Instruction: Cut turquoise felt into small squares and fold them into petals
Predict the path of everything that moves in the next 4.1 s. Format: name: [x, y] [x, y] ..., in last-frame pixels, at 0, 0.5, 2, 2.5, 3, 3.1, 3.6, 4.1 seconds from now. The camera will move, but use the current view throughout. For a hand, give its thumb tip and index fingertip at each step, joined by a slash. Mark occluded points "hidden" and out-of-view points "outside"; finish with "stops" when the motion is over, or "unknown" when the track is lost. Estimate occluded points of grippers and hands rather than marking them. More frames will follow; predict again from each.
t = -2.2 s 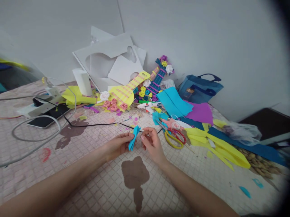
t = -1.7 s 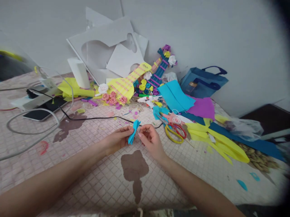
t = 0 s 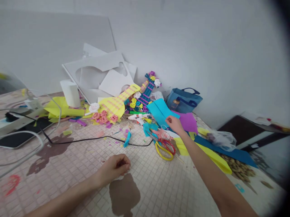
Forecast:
large turquoise felt sheet: [161, 113] [160, 111] hidden hidden hidden hidden [116, 203] [118, 202]
left hand: [133, 166]/[128, 170] [132, 166]/[128, 171] [131, 138]/[132, 135] unknown
right hand: [166, 120]/[166, 121] [164, 114]/[167, 110] unknown

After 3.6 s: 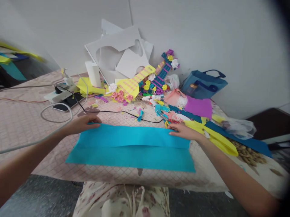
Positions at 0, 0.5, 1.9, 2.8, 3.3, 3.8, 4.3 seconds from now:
small folded turquoise felt petal: [140, 115] [140, 115] [140, 115] [140, 115] [141, 104] hidden hidden
large turquoise felt sheet: [134, 146] [135, 147] [131, 144] [131, 147] [128, 144] [128, 143] [127, 141]
left hand: [102, 126]/[102, 124] [98, 145]/[105, 138] [95, 118]/[97, 118] [98, 119]/[99, 120] [102, 112]/[102, 112] stops
right hand: [169, 133]/[169, 133] [174, 150]/[169, 142] [165, 114]/[160, 115] [160, 120]/[158, 120] [144, 110]/[142, 109] [169, 111]/[165, 109] [177, 145]/[171, 129]

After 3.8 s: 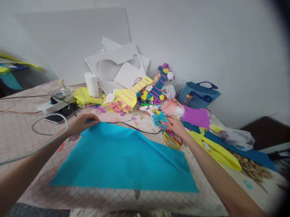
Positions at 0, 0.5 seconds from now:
right hand: [167, 121]/[164, 119] [178, 159]/[170, 141]

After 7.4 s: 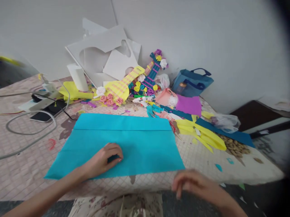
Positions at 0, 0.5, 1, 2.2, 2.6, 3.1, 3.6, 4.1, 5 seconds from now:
large turquoise felt sheet: [121, 142] [121, 142] [121, 143] [122, 132] [120, 133] [119, 134] [119, 134] [120, 134] [108, 135]
scissors with red and yellow handles: [173, 127] [173, 127] [173, 127] [173, 127] [173, 127] [173, 127] hidden hidden [167, 128]
left hand: [122, 159]/[123, 161] [84, 177]/[99, 167] [60, 178]/[69, 163] [73, 142]/[68, 133] [67, 143]/[65, 136] [96, 155]/[102, 142] [117, 170]/[125, 153] [115, 123]/[118, 118] [107, 118]/[108, 118]
right hand: [182, 183]/[174, 188] [174, 173]/[166, 156] [181, 164]/[176, 162] [173, 134]/[174, 135] [170, 138]/[173, 130] [170, 151]/[165, 143] [172, 127]/[170, 125] [168, 124]/[169, 127] [165, 125]/[168, 127]

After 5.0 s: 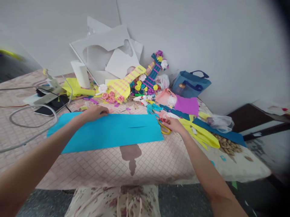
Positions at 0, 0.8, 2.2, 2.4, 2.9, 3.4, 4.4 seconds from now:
large turquoise felt sheet: [109, 131] [103, 132] [102, 133] [103, 132] [102, 133] stops
scissors with red and yellow handles: [165, 126] [178, 124] [183, 148] [184, 149] [181, 151] stops
left hand: [108, 114]/[109, 114] [133, 146]/[135, 145] [146, 137]/[145, 135] [148, 136]/[147, 132] [148, 136]/[148, 132] [155, 141]/[163, 143] [155, 149]/[164, 146]
right hand: [163, 123]/[166, 125] [174, 128]/[177, 124] [183, 153]/[183, 145] [183, 154]/[183, 146] [181, 155]/[180, 147] [181, 156]/[180, 148] [181, 157]/[181, 150]

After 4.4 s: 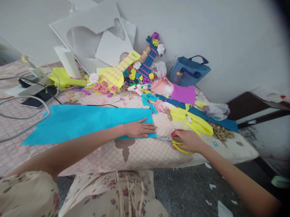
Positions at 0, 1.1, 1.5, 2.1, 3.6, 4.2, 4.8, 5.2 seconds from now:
scissors with red and yellow handles: [173, 140] [171, 139] [171, 139] [169, 139] [168, 139] [166, 139] [163, 139] [163, 139]
left hand: [149, 137]/[158, 135] [146, 133]/[155, 129] stops
right hand: [174, 144]/[175, 138] [172, 144]/[172, 137] [172, 144]/[174, 137] [170, 144]/[171, 136] [169, 143]/[170, 137] [167, 143]/[168, 136] [165, 144]/[166, 137] [164, 144]/[165, 137]

